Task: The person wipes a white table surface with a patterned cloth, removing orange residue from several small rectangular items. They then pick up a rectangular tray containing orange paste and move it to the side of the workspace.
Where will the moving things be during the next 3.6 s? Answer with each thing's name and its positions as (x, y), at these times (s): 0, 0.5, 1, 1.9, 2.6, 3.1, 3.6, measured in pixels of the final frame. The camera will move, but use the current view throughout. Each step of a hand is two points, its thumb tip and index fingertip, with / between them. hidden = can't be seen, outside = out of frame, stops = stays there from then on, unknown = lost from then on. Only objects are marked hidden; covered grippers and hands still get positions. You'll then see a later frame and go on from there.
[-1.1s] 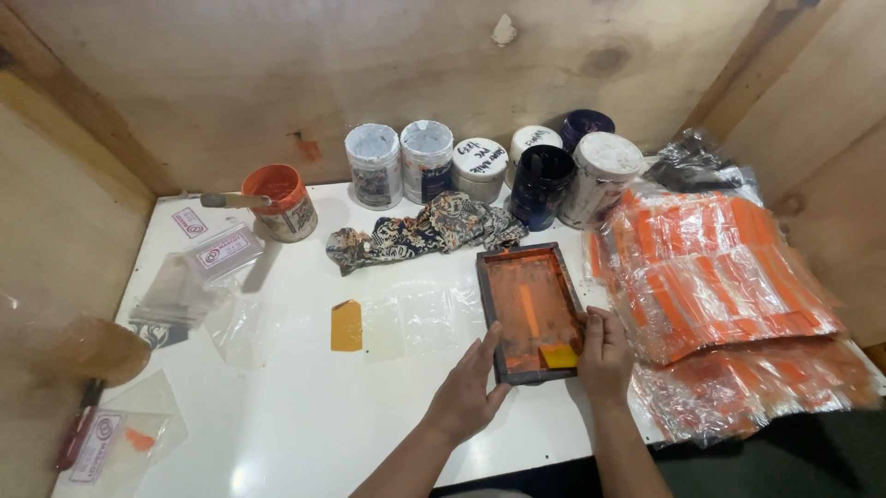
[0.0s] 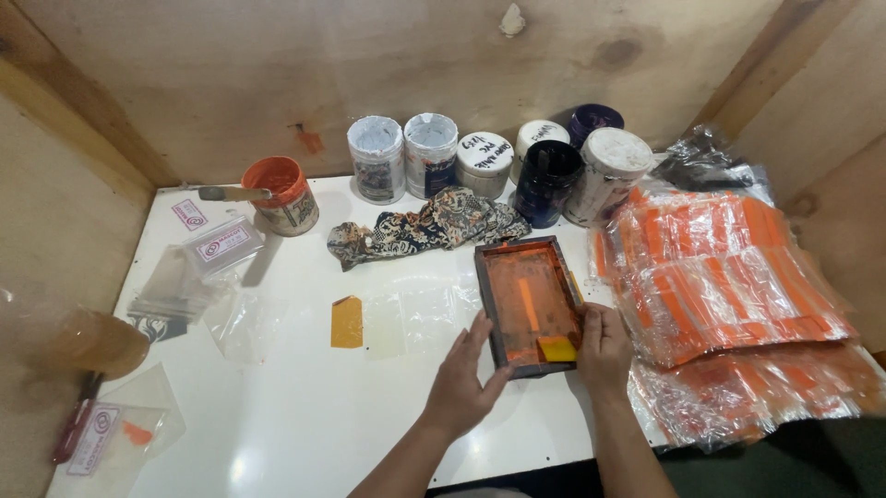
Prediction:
patterned cloth: (429, 225) (429, 225) (430, 224) (425, 225) (431, 215) (414, 214) (407, 231)
left hand: (512, 367)/(485, 312) (469, 243)/(473, 221) (471, 227)/(489, 210) (474, 226)/(477, 206) (417, 206)/(411, 198) (428, 236)/(381, 208) (481, 314)/(486, 290)
right hand: (594, 311)/(582, 310) (552, 291)/(556, 273) (529, 248)/(528, 239) (531, 257)/(519, 245) (537, 253)/(522, 243) (553, 249)/(535, 231) (609, 305)/(603, 281)

